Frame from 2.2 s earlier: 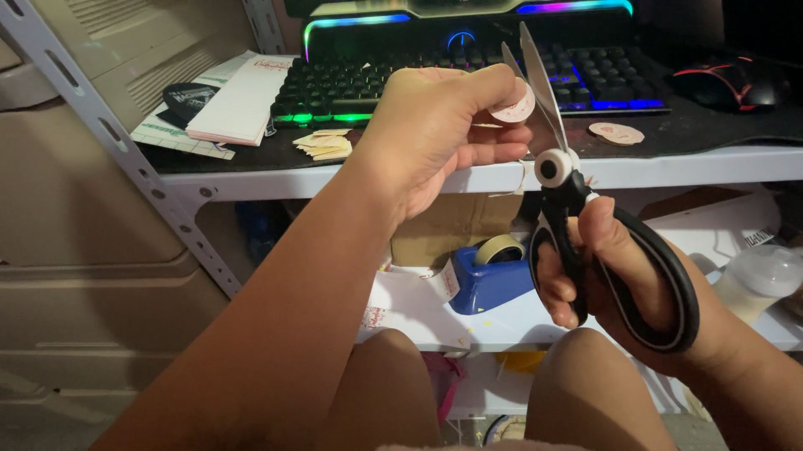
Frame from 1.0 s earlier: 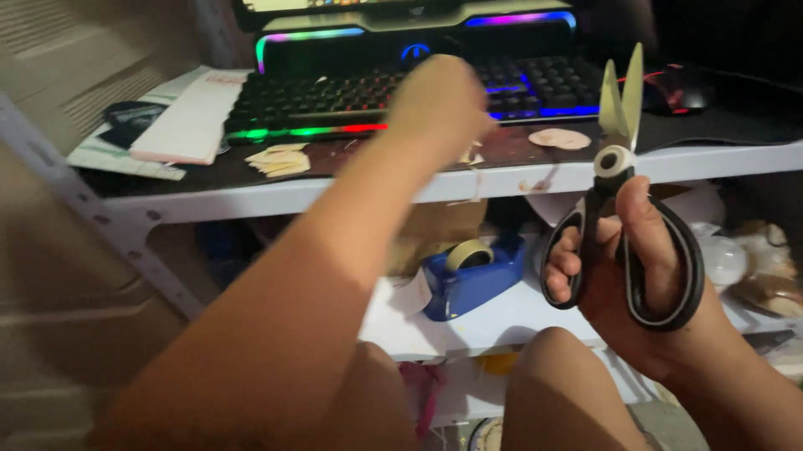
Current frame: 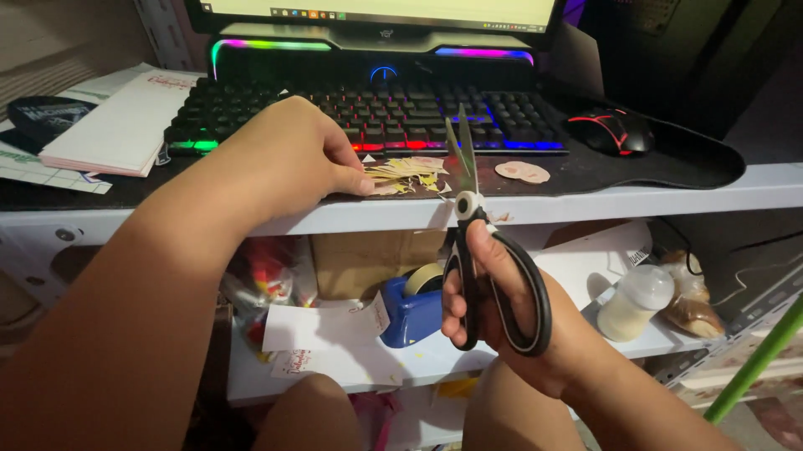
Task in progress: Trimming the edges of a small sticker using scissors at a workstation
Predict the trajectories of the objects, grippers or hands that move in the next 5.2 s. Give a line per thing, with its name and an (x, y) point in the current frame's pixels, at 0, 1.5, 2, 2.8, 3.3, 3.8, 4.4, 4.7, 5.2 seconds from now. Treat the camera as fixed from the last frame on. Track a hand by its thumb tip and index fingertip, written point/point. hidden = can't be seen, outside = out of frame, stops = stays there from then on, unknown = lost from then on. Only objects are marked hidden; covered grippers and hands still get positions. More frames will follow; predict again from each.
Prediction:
pale pink sticker with red print: hidden hidden hidden (428, 178) (429, 171) (420, 167) (420, 166) (407, 145) (365, 123)
left hand: (374, 188)/(358, 191) (438, 166)/(433, 156) (423, 156)/(431, 158) (431, 186)/(402, 168) (430, 181)/(407, 171) (418, 163)/(429, 143) (412, 167)/(435, 162) (405, 144)/(421, 156) (375, 123)/(380, 120)
right hand: (476, 223)/(451, 297) (479, 215)/(466, 274) (477, 214)/(460, 276) (477, 217)/(468, 274) (478, 220)/(460, 284) (477, 221)/(465, 282) (477, 221)/(466, 284) (479, 221)/(461, 285) (470, 225)/(448, 281)

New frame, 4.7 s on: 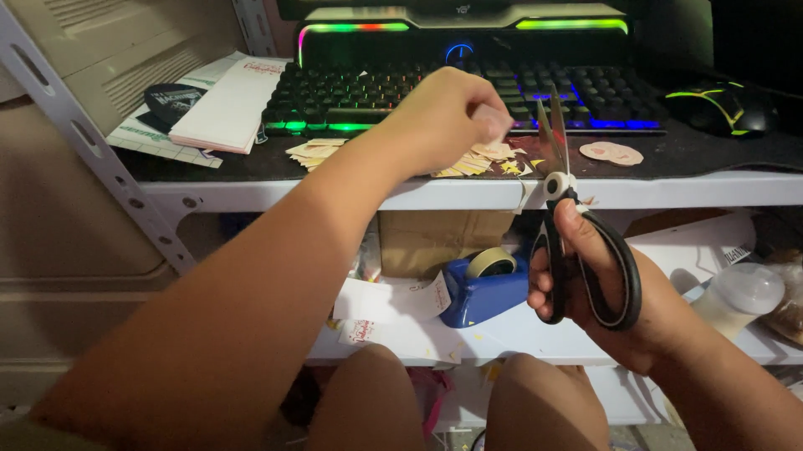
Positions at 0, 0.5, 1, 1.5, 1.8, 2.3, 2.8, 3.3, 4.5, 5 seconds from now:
black and white scissors: (561, 204) (555, 198) (552, 200) (553, 190) stops
pale pink sticker with red print: (491, 124) (450, 102) (502, 90) (520, 107) (520, 105) (515, 108) (513, 108) (512, 103) (516, 101) (519, 106)
left hand: (489, 123)/(504, 135) (461, 102)/(464, 99) (510, 90)/(495, 96) (532, 106)/(534, 112) (533, 105)/(529, 113) (528, 105)/(525, 117) (526, 105)/(520, 116) (526, 93)/(520, 108) (529, 98)/(515, 112) (533, 102)/(514, 119)
right hand: (566, 203)/(540, 267) (556, 206)/(526, 262) (571, 219)/(517, 280) (585, 200)/(526, 285) (586, 199)/(532, 292) (587, 201)/(538, 293) (587, 204)/(542, 300) (586, 200)/(547, 294) (596, 202)/(533, 286) (592, 202)/(535, 295)

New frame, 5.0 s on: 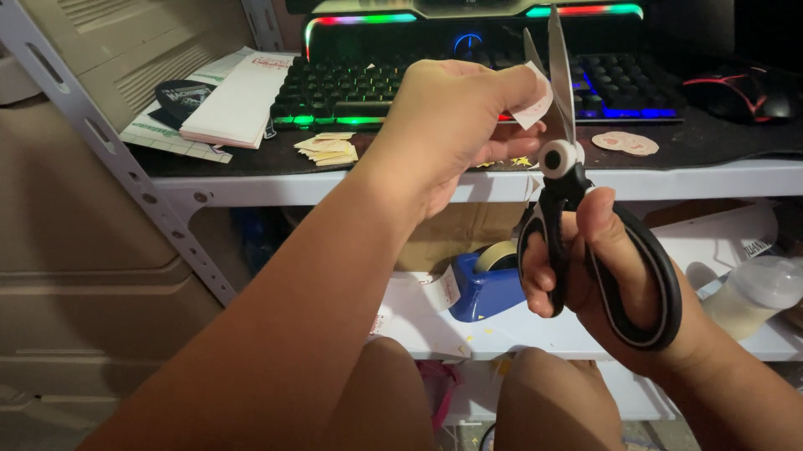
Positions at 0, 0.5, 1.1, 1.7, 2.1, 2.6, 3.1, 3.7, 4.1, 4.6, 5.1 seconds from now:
right hand: (605, 193)/(544, 289) (606, 188)/(546, 279) (614, 191)/(545, 288) (610, 194)/(552, 291) (612, 193)/(551, 288) (616, 198)/(558, 291) (623, 195)/(563, 294) (618, 196)/(570, 293) (621, 197)/(556, 289) (620, 197)/(566, 301) (623, 200)/(557, 298)

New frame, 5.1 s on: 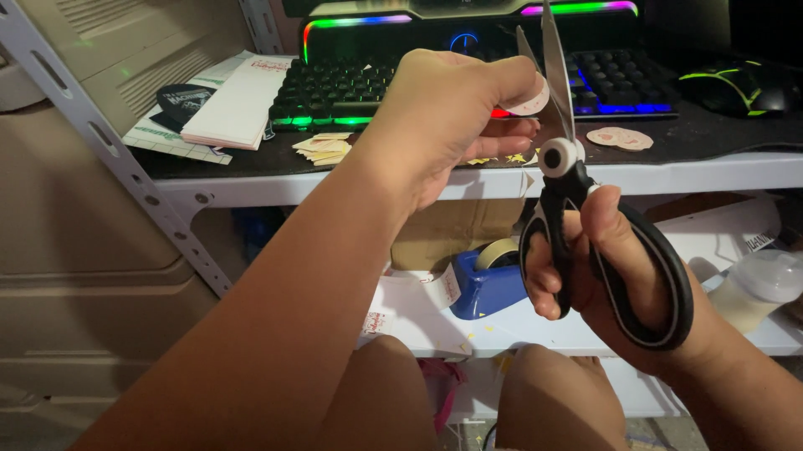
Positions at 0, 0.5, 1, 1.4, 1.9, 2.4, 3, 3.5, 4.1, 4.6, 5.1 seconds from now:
pale pink sticker with red print: (524, 94) (527, 83) (534, 77) (531, 80) (529, 90) (525, 87) (536, 94) (530, 90) (528, 102) stops
left hand: (536, 87)/(520, 105) (540, 79)/(518, 93) (542, 76)/(524, 91) (542, 80)/(537, 96) (537, 88)/(533, 103) (533, 82)/(525, 98) (545, 91)/(535, 111) (538, 86)/(525, 104) (536, 98)/(529, 116) stops

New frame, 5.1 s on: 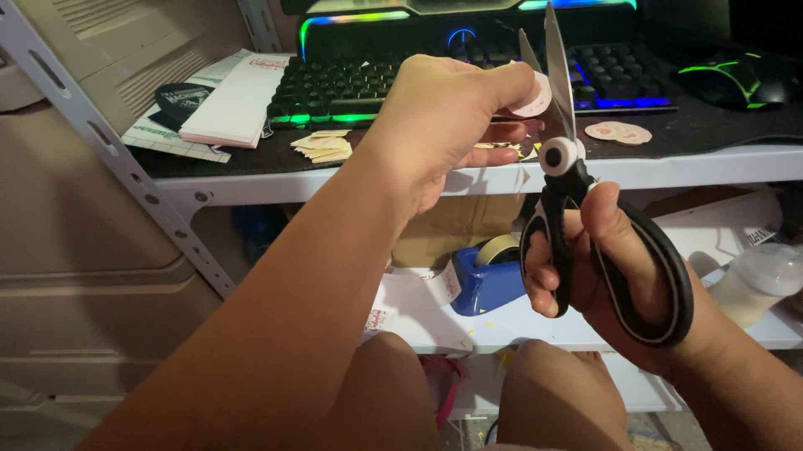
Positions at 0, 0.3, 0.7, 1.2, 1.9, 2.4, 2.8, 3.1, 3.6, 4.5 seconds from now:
left hand: (533, 90)/(523, 108) (538, 87)/(530, 108) (534, 84)/(524, 102) (536, 92)/(516, 100) (533, 80)/(512, 95) (540, 94)/(528, 110) (542, 87)/(522, 97) (543, 87)/(530, 102) (539, 83)/(516, 104) (540, 89)/(522, 108)
right hand: (607, 190)/(540, 283) (615, 186)/(557, 282) (615, 188)/(558, 279) (617, 192)/(557, 288) (615, 195)/(552, 291) (616, 191)/(557, 287) (624, 191)/(554, 288) (624, 189)/(548, 280) (622, 191)/(561, 285) (620, 191)/(555, 280)

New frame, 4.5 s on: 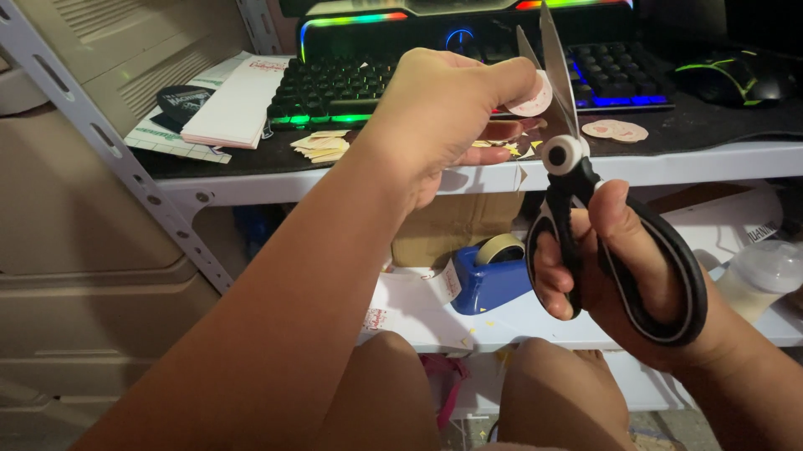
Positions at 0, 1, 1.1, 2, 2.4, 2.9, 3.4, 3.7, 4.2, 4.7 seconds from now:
pale pink sticker with red print: (528, 93) (536, 94) (535, 95) (539, 99) (534, 92) (545, 89) stops
left hand: (535, 88)/(517, 107) (541, 93)/(525, 104) (543, 94)/(524, 105) (543, 91)/(536, 108) (540, 87)/(519, 105) (550, 82)/(541, 106) (550, 82)/(545, 106) (550, 75)/(547, 95) (550, 80)/(540, 103) (552, 83)/(552, 107)
right hand: (614, 188)/(553, 277) (627, 187)/(567, 282) (628, 190)/(574, 287) (631, 191)/(574, 293) (628, 197)/(558, 295) (617, 189)/(547, 271) (626, 187)/(552, 282) (629, 186)/(565, 290) (631, 188)/(551, 278) (632, 188)/(560, 284)

